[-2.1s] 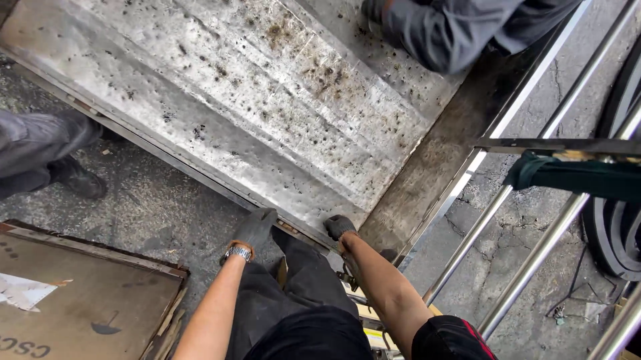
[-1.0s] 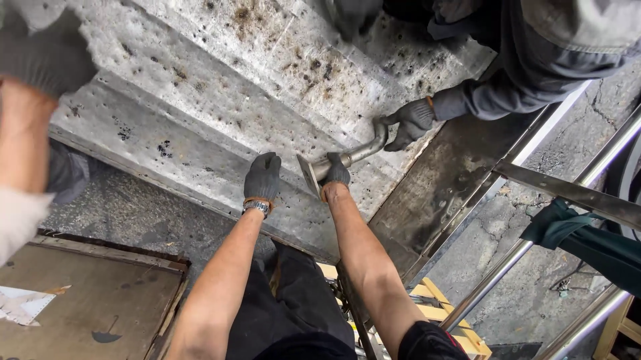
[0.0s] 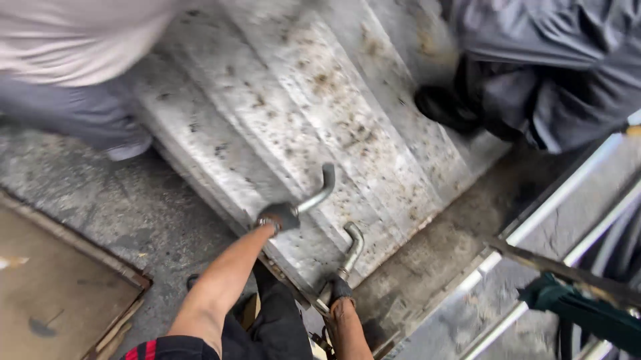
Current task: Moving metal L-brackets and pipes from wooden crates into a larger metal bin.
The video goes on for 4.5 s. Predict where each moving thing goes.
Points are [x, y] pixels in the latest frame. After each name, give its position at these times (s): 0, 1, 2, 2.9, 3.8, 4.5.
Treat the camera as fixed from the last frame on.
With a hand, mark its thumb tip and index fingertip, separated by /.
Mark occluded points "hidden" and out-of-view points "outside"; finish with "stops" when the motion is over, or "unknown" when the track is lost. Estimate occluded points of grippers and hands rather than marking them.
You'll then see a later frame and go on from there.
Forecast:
hooked metal bolt with square plate: [347, 264] outside hidden hidden hidden hidden
hooked metal bolt with square plate: [302, 205] outside hidden hidden hidden hidden
hooked metal bolt with square plate: hidden hidden hidden [350, 161] outside outside
hooked metal bolt with square plate: hidden hidden [301, 254] [388, 209] [234, 300] outside
left hand: [297, 219]/[291, 217] outside outside [350, 177]/[341, 166] outside/[109, 357] outside
right hand: [327, 273]/[326, 277] outside [204, 351]/[214, 351] [377, 207]/[375, 214] [275, 285]/[278, 280] outside

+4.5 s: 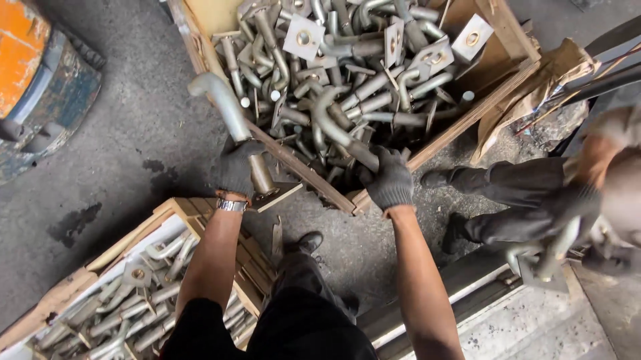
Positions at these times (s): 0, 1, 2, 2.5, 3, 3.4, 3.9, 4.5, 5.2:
hooked metal bolt with square plate: hidden hidden outside outside [384, 264] [273, 50] hidden hidden hidden
hooked metal bolt with square plate: hidden hidden outside outside outside [415, 116] hidden hidden hidden
left hand: [261, 144]/[257, 138] [437, 303]/[421, 287] outside outside [371, 290]/[366, 295] [291, 84]/[281, 82] [345, 241]/[339, 248] outside outside
right hand: [361, 175]/[375, 152] [373, 348]/[365, 350] outside outside outside [420, 104]/[412, 119] [357, 285]/[359, 282] outside outside

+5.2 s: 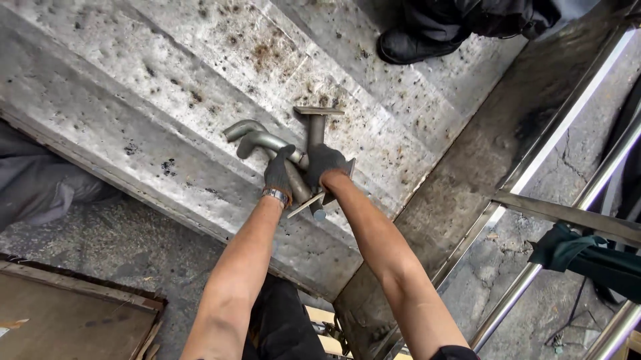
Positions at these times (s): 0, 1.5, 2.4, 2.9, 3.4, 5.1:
hooked metal bolt with square plate: [283, 168] outside hidden hidden hidden hidden
hooked metal bolt with square plate: [298, 158] outside stops
hooked metal bolt with square plate: [317, 145] [317, 145] [317, 145] [317, 145] [301, 147] outside
hooked metal bolt with square plate: hidden hidden hidden hidden [205, 17] outside
left hand: [289, 145]/[295, 150] outside outside [227, 278]/[228, 276] [200, 104]/[175, 88] outside
right hand: [300, 179]/[311, 157] outside [225, 357]/[236, 351] [317, 230]/[325, 233] [285, 158]/[304, 153] outside

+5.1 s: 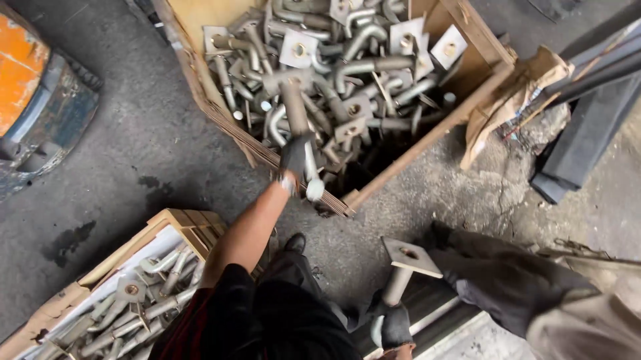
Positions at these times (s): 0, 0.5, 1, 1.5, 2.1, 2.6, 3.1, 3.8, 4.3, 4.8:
hooked metal bolt with square plate: [392, 295] [344, 206] outside hidden hidden hidden hidden hidden hidden hidden
left hand: [312, 135]/[312, 143] [257, 189]/[253, 197] [208, 237]/[213, 241] [125, 190]/[126, 174] outside outside outside outside outside outside
right hand: [395, 323]/[392, 318] [337, 212]/[334, 208] outside [180, 82]/[178, 79] outside outside outside outside outside outside

